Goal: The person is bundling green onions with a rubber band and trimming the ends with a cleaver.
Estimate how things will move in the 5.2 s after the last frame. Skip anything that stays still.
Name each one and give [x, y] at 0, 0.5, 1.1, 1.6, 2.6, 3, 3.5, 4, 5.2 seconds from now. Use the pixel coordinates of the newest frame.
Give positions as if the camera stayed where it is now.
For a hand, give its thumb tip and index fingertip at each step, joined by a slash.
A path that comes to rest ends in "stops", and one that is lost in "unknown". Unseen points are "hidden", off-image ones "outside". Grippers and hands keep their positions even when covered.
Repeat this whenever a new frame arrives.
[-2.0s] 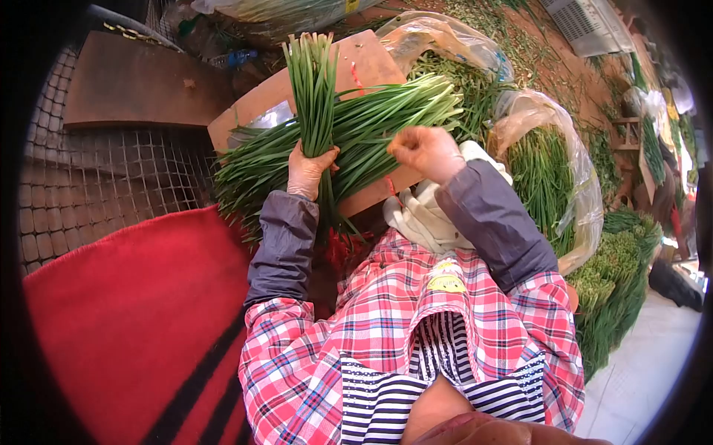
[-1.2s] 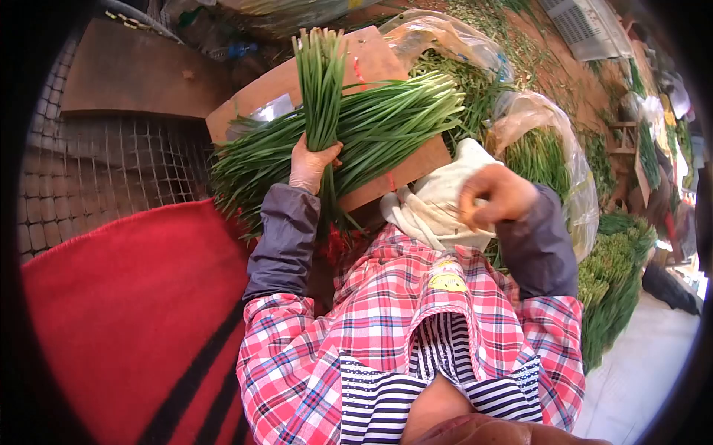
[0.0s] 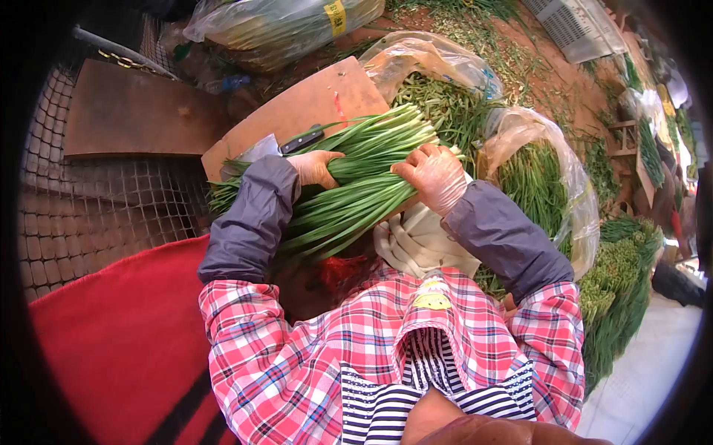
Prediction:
small bunch of green onions: [351, 206] [352, 184] hidden hidden hidden hidden hidden hidden hidden
large pile of trimmed green onions: [351, 156] [340, 176] [349, 175] [346, 183] [354, 174] [344, 177] [327, 165] [324, 174] [309, 167]
red tying band: [381, 217] [381, 217] [381, 217] [381, 217] [381, 217] [381, 217] [381, 217] [368, 216] [417, 158]
left hand: [337, 187]/[350, 161] [346, 181]/[357, 160] [325, 191]/[339, 167] [326, 191]/[337, 170] [367, 178]/[354, 125] [367, 185]/[357, 120] [368, 192]/[366, 135] [361, 181]/[359, 125] [357, 176]/[345, 139]
right hand: [411, 188]/[399, 168] [411, 150]/[388, 125] [402, 159]/[390, 134] [403, 158]/[375, 134] [421, 197]/[424, 196] [389, 193]/[375, 182] [428, 189]/[419, 184] [379, 223]/[371, 221] [412, 165]/[413, 164]

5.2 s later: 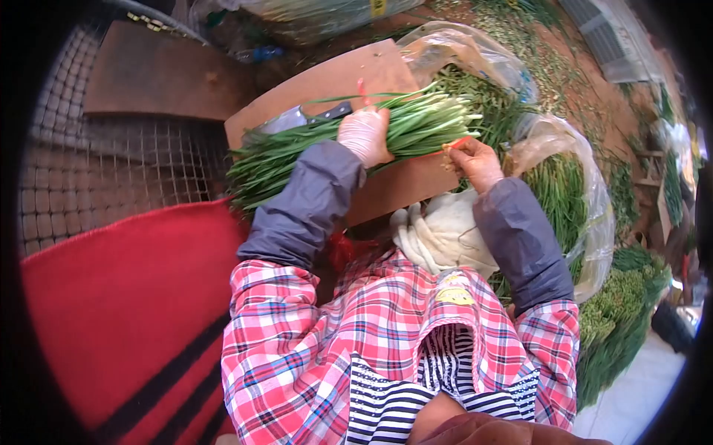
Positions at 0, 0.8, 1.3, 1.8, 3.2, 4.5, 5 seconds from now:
large pile of trimmed green onions: [340, 139] [345, 145] [359, 155] [349, 147] [360, 130] [346, 132] [346, 132]
red tying band: [451, 146] [411, 144] [403, 153] [384, 118] [461, 149] hidden hidden
bunch of untrimmed green onions: hidden hidden hidden [579, 255] [603, 256] [580, 332] [571, 308]
left hand: [388, 155]/[381, 117] [390, 104]/[384, 104] [368, 108]/[366, 103] [417, 173]/[409, 112] [399, 158]/[402, 88] [553, 302]/[589, 274] [549, 318]/[576, 277]
right hand: [445, 152]/[446, 152] [407, 122]/[413, 118] [404, 133]/[411, 125] [405, 129]/[408, 124] [622, 248]/[624, 238] [622, 341]/[626, 312] [613, 282]/[611, 264]

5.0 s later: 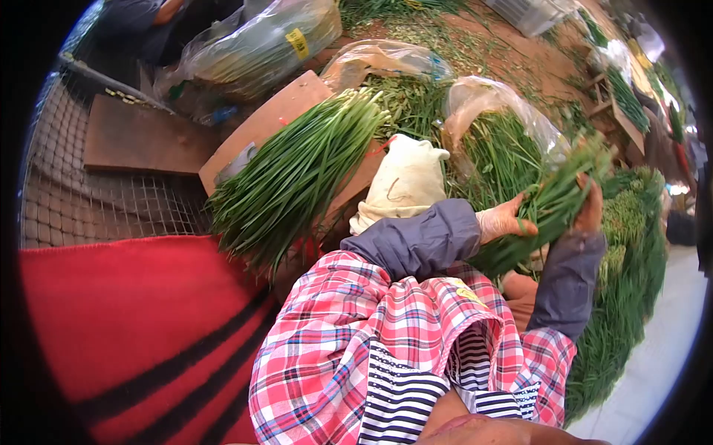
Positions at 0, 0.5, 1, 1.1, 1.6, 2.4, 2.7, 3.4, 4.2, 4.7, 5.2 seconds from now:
bunch of untrimmed green onions: [546, 206] [508, 158] [488, 122] [486, 116] [423, 64] outside [440, 16] [537, 180] [555, 221] [622, 200] [642, 179]
left hand: [537, 234]/[544, 191] [499, 140]/[506, 140] [455, 78]/[467, 78] [448, 69]/[462, 69] [378, 20]/[397, 12] outside outside [512, 175]/[511, 185] [514, 251]/[524, 231] [474, 232]/[466, 228] [537, 142]/[505, 133]
right hand: [582, 175]/[572, 164] [587, 186]/[575, 170] [540, 230]/[540, 211] [548, 228]/[540, 218] [565, 237]/[559, 229] [493, 263]/[497, 259] [495, 255]/[503, 246] [545, 210]/[560, 172] [598, 201]/[600, 184] [682, 210]/[678, 199] [679, 163]/[674, 161]

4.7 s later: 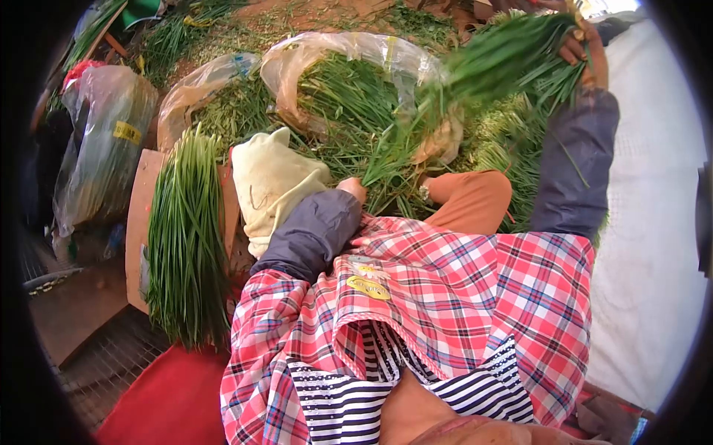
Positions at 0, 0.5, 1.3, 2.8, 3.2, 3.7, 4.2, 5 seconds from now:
bunch of untrimmed green onions: [496, 61] [469, 13] [407, 85] [358, 130] [348, 97] [340, 159] [321, 175] [289, 185]
left hand: [368, 188]/[359, 188] [354, 67]/[327, 80] [392, 102]/[420, 110] [382, 156]/[389, 138] [370, 139]/[373, 114] [338, 215]/[341, 193] [313, 231]/[313, 222] [294, 227]/[296, 220]
right hand: [587, 31]/[573, 22] outside [442, 66]/[431, 49] [371, 228]/[361, 218] [365, 231]/[351, 229] [371, 104]/[355, 99] [431, 95]/[416, 98] [391, 117]/[388, 114]

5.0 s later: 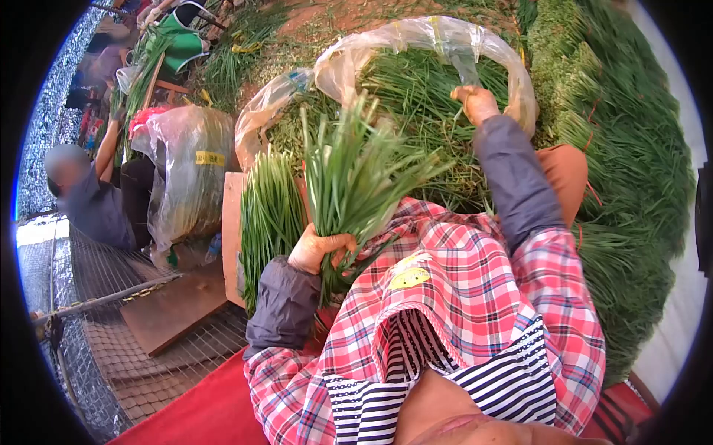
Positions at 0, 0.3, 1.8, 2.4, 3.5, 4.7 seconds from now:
bunch of untrimmed green onions: [343, 195] [341, 189] [363, 185] [325, 197] [320, 209] [340, 205]
left hand: [351, 232]/[354, 225] [352, 223]/[356, 217] [359, 229]/[355, 203] [337, 236]/[341, 233] [329, 254]/[330, 256] [340, 250]/[343, 244]
right hand: [446, 105]/[443, 102] [417, 121]/[415, 121] [393, 97]/[389, 101] [421, 133]/[407, 105] [430, 91]/[409, 89] [420, 137]/[410, 114]

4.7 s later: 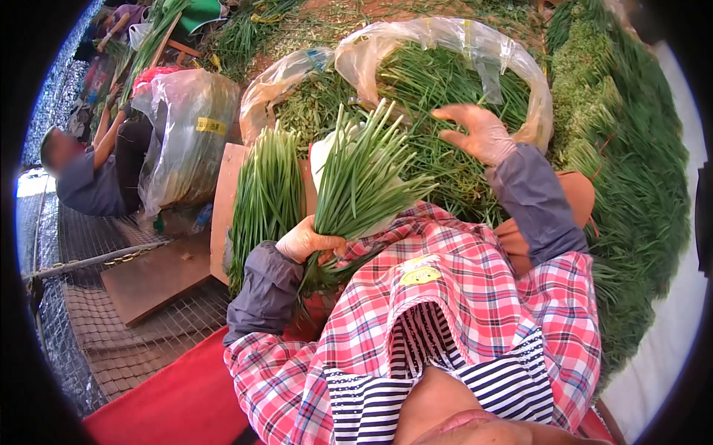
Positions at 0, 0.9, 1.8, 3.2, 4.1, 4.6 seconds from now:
bunch of untrimmed green onions: [351, 195] [374, 191] [371, 213] [383, 219] [350, 176] [377, 182]
left hand: [345, 242]/[349, 236] [348, 235]/[346, 197] [334, 239]/[355, 193] [340, 235]/[360, 192] [352, 218]/[362, 214] [385, 230]/[390, 214]
right hand: [444, 139]/[438, 114] [450, 145]/[453, 123] [418, 181]/[422, 167] [391, 194]/[370, 163] [426, 180]/[417, 188] [398, 100]/[395, 101]

